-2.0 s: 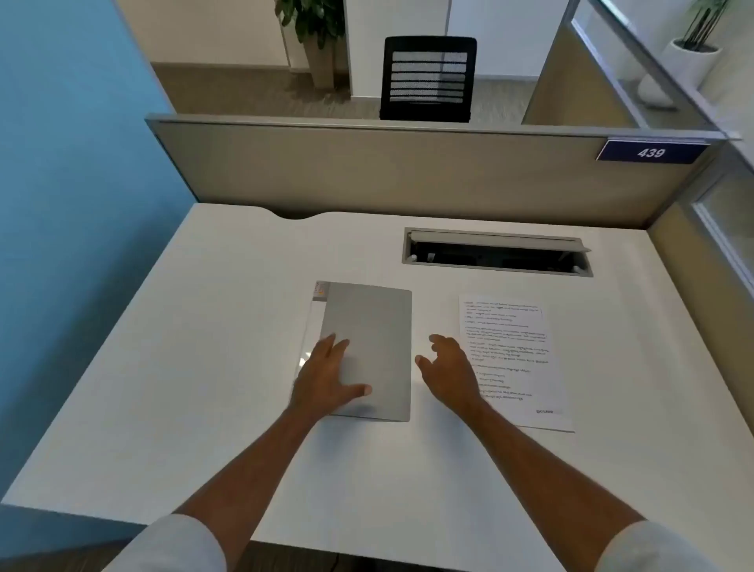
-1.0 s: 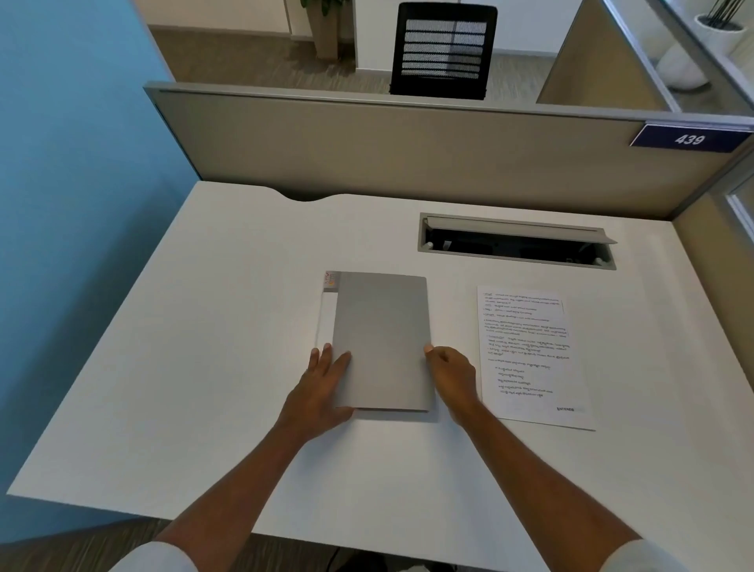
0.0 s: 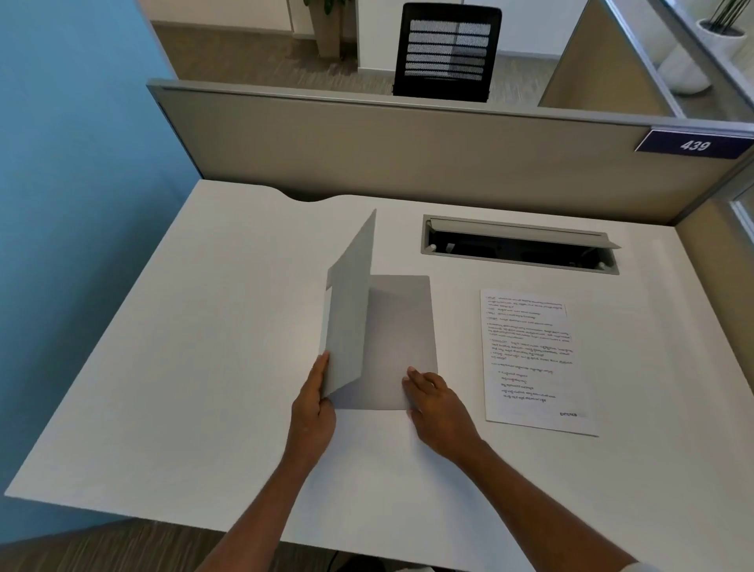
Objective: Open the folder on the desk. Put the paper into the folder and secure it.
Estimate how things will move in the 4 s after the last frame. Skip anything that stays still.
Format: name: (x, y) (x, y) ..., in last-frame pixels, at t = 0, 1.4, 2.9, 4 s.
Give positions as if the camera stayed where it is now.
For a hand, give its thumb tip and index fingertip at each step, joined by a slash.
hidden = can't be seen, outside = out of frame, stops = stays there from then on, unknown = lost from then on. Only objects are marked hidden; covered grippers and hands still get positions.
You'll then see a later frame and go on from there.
grey clip folder: (372, 336) (348, 340) (360, 345) (360, 345)
left hand: (319, 402)/(320, 358) (311, 385)/(307, 408) (412, 381)/(380, 335) (495, 412)/(497, 360)
right hand: (412, 407)/(408, 376) (419, 415)/(435, 389) (441, 393)/(462, 360) (566, 409)/(596, 402)

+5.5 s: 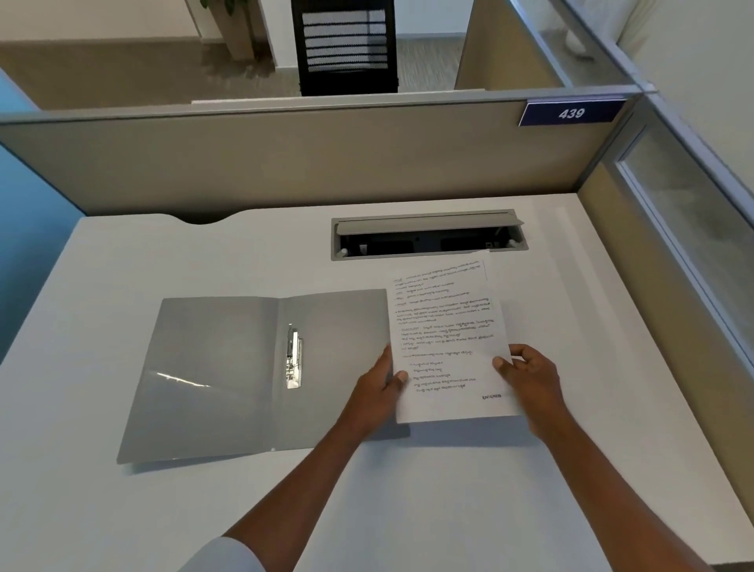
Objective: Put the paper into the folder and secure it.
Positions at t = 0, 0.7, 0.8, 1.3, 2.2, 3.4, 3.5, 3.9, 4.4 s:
handwritten white paper: (451, 339) (353, 363) (349, 366) (344, 368) (341, 363) stops
left hand: (404, 373)/(403, 340) (303, 392)/(312, 373) (300, 395)/(311, 380) (280, 393)/(282, 382) (289, 413)/(289, 393) (300, 439)/(288, 417) (301, 439)/(288, 418) (301, 440)/(287, 419) (303, 443)/(283, 412)
right hand: (498, 360)/(500, 353) (398, 381)/(400, 375) (396, 383)/(397, 377) (390, 384)/(389, 379) (384, 375)/(386, 372) (400, 436)/(401, 410) (398, 437)/(401, 412) (398, 438)/(402, 411) (383, 385)/(403, 359)

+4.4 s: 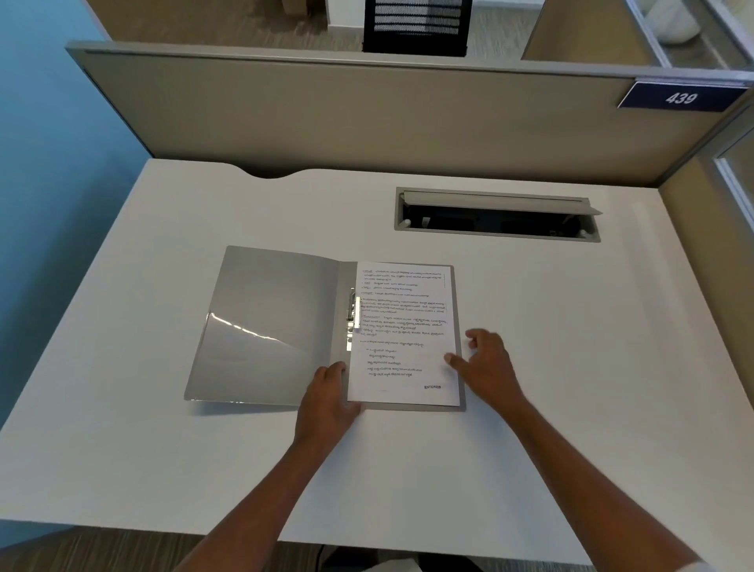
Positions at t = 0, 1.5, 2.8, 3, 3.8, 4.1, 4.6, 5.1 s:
left hand: (363, 404)/(345, 372) (370, 394)/(347, 359) (369, 392)/(342, 359) (356, 368)/(339, 344) (354, 355)/(343, 333) (349, 341)/(339, 324) (361, 401)/(347, 376) (354, 404)/(346, 388)
right hand: (446, 358)/(467, 337) (390, 276)/(389, 258) (406, 271)/(399, 245) (456, 296)/(443, 286) (462, 326)/(447, 325) (463, 343)/(453, 342) (465, 410)/(460, 398) (465, 410)/(461, 404)

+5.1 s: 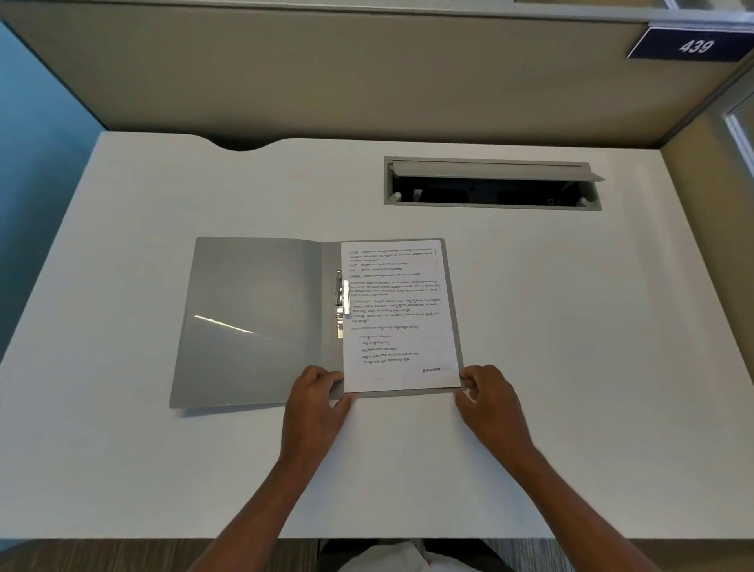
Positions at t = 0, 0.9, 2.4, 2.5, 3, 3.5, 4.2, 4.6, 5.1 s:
left hand: (350, 396)/(341, 379) (346, 381)/(338, 371) (327, 293)/(337, 298) (334, 302)/(336, 299) (333, 312)/(323, 312) (335, 319)/(317, 316) (335, 325)/(317, 323) stops
right hand: (466, 395)/(462, 389) (458, 381)/(461, 370) (458, 328)/(455, 323) (458, 328)/(454, 324) (457, 330)/(453, 326) (407, 329)/(407, 328) (333, 336)/(339, 344) stops

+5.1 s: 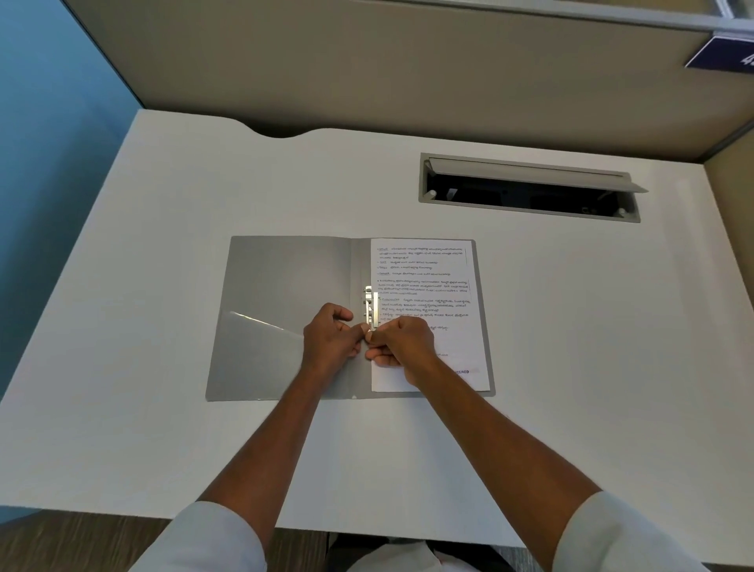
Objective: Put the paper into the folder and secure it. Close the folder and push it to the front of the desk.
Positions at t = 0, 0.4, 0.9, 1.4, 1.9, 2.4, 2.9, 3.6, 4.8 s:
grey clip folder: (352, 316) (352, 316) (354, 317) (353, 314) (400, 317) (431, 308) (428, 316) (423, 319) (391, 259)
left hand: (364, 319)/(348, 316) (303, 329)/(301, 320) (228, 332)/(221, 330) (209, 312)/(206, 301) (334, 316)/(341, 295) (406, 359)/(406, 327) (416, 368)/(408, 337) (384, 350)/(367, 333) (356, 300)/(332, 262)
right hand: (366, 335)/(374, 338) (382, 358)/(393, 340) (386, 373)/(396, 345) (387, 373)/(395, 343) (410, 331)/(406, 318) (498, 312)/(487, 307) (487, 347)/(490, 333) (473, 351)/(482, 330) (452, 306)/(454, 292)

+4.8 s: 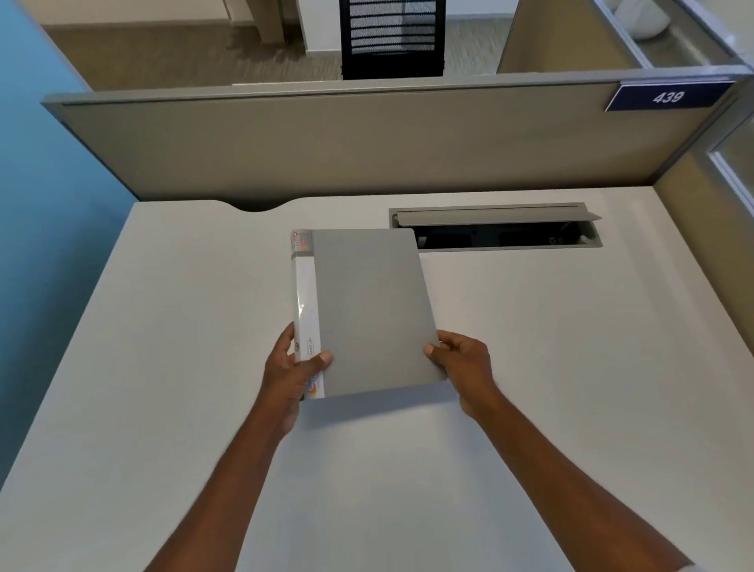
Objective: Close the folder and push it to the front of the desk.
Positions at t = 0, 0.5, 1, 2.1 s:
grey clip folder: (366, 311) (330, 257) (334, 249) (337, 249)
left hand: (332, 356)/(308, 322) (287, 287)/(268, 265) (297, 272)/(283, 259) (302, 273)/(278, 261)
right hand: (427, 351)/(427, 337) (377, 296)/(378, 285) (381, 281)/(385, 276) (374, 284)/(381, 270)

